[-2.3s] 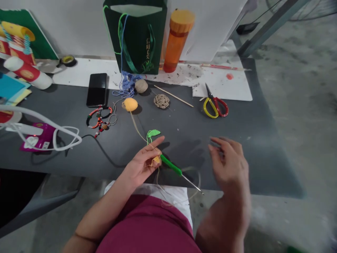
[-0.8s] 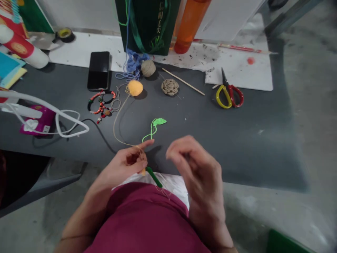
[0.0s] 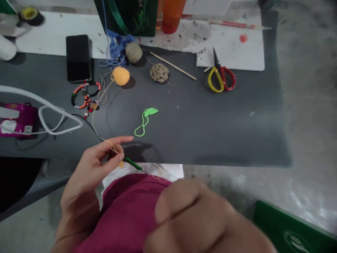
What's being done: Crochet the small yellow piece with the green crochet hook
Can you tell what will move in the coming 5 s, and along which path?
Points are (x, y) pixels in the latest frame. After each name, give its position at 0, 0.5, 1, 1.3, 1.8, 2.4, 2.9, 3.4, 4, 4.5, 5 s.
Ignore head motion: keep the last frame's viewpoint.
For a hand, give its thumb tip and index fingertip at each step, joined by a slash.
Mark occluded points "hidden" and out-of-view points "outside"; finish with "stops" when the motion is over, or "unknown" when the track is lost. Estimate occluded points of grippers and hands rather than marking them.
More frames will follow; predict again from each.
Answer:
green crochet hook: (133, 164) (145, 168) (144, 173) (154, 155) (168, 141) (162, 160) (169, 145) (167, 139) (170, 140) (176, 135) (180, 135)
small yellow crochet piece: (121, 164) (128, 162) (129, 168) (133, 155) (150, 146) (148, 149) (152, 149) (155, 150) (156, 145) (156, 145) (155, 149)
left hand: (128, 152)/(131, 142) (134, 149)/(137, 134) (136, 156)/(141, 142) (137, 142)/(137, 123) (152, 149)/(147, 119) (150, 142)/(144, 116) (152, 145)/(140, 113) (154, 147)/(145, 117) (154, 145)/(147, 119) (152, 148)/(145, 123) (150, 149)/(147, 128)

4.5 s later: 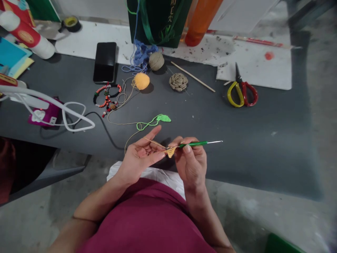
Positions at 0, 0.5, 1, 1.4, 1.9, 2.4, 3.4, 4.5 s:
green crochet hook: (193, 144) (198, 145) (204, 149) (208, 155) (205, 173) (192, 180) (195, 155) (191, 162)
small yellow crochet piece: (170, 151) (170, 155) (169, 156) (168, 157) (167, 154) (164, 155) (168, 155) (168, 156)
left hand: (167, 154)/(161, 127) (165, 154)/(163, 133) (163, 154)/(161, 131) (165, 153)/(161, 129) (157, 151)/(162, 134) (164, 151)/(160, 129) (168, 160)/(165, 135) (166, 157)/(161, 131)
right hand: (183, 146)/(180, 144) (188, 146)/(183, 147) (189, 150)/(186, 150) (188, 156)/(182, 154) (178, 161)/(173, 157) (170, 162)/(166, 160) (184, 154)/(182, 152) (176, 158)/(178, 158)

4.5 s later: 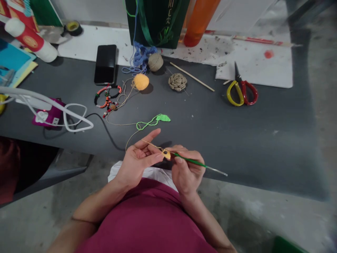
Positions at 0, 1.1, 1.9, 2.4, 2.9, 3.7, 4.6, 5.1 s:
green crochet hook: (190, 161) (202, 165) (203, 167) (197, 158) (195, 162) (186, 153) (188, 155) (195, 148)
left hand: (165, 155)/(160, 131) (162, 156)/(155, 128) (163, 156)/(155, 128) (167, 160)/(146, 118) (165, 158)/(141, 118) (167, 163)/(156, 123) (166, 160)/(148, 119) (164, 157)/(155, 121)
right hand: (174, 156)/(177, 156) (184, 162)/(188, 159) (184, 162)/(188, 160) (184, 156)/(188, 155) (176, 157)/(176, 154) (179, 155)/(178, 155) (176, 154)/(180, 153) (184, 150)/(183, 150)

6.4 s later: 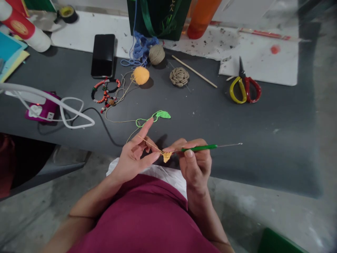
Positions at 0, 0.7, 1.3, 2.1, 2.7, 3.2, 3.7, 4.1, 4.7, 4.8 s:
green crochet hook: (200, 148) (203, 151) (203, 155) (201, 170) (195, 173) (192, 165) (195, 149) (194, 155) (182, 175) (187, 169)
left hand: (162, 154)/(153, 117) (162, 154)/(153, 117) (162, 155)/(151, 117) (161, 148)/(149, 117) (161, 150)/(150, 118) (164, 152)/(160, 125) (164, 156)/(160, 130) (160, 148)/(163, 131) (167, 153)/(160, 130) (167, 153)/(161, 131)
right hand: (186, 150)/(185, 150) (187, 153)/(185, 152) (186, 155)/(185, 154) (176, 158)/(174, 155) (172, 158)/(168, 155) (176, 158)/(176, 156) (186, 150)/(183, 149) (181, 156)/(180, 153) (169, 160)/(170, 160) (172, 159)/(174, 160)

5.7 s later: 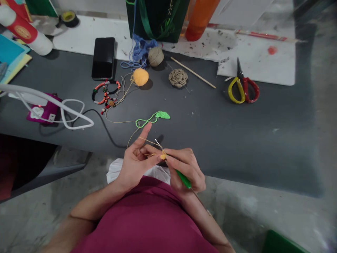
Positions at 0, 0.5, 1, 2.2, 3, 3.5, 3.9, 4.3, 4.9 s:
green crochet hook: (182, 176) (197, 158) (202, 152) (183, 170) (203, 161) (190, 157) (188, 172) (196, 162) (204, 156)
left hand: (166, 155)/(150, 121) (167, 158)/(157, 125) (165, 159)/(159, 129) (169, 154)/(160, 126) (166, 155)/(161, 131) (168, 158)/(164, 135) (167, 154)/(161, 130) (169, 156)/(162, 131) (167, 155)/(165, 136)
right hand: (168, 161)/(167, 161) (188, 157)/(184, 154) (193, 153)/(189, 152) (169, 159)/(171, 158) (190, 158)/(188, 156) (182, 154)/(179, 153) (170, 160)/(170, 158) (183, 159)/(182, 156) (194, 154)/(189, 154)

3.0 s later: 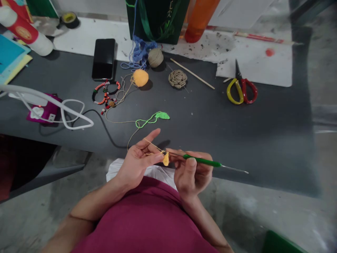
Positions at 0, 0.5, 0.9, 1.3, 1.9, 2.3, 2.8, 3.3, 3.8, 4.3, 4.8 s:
green crochet hook: (202, 161) (189, 157) (188, 171) (195, 161) (203, 156) (189, 157) (190, 178) (193, 160) (204, 153) (189, 153) (184, 150)
left hand: (165, 155)/(160, 131) (168, 158)/(163, 135) (167, 154)/(161, 131) (168, 156)/(162, 131) (166, 155)/(164, 136) (170, 160)/(166, 138) (168, 157)/(162, 132) (170, 157)/(165, 132) (169, 158)/(168, 134) (169, 156)/(161, 126) (167, 160)/(157, 124)
right hand: (190, 158)/(187, 156) (182, 154)/(179, 153) (169, 160)/(170, 158) (182, 159)/(181, 156) (193, 154)/(188, 154) (185, 155)/(180, 154) (171, 163)/(171, 160) (182, 157)/(180, 155) (196, 153)/(189, 153) (178, 152)/(174, 150) (174, 149)/(171, 147)

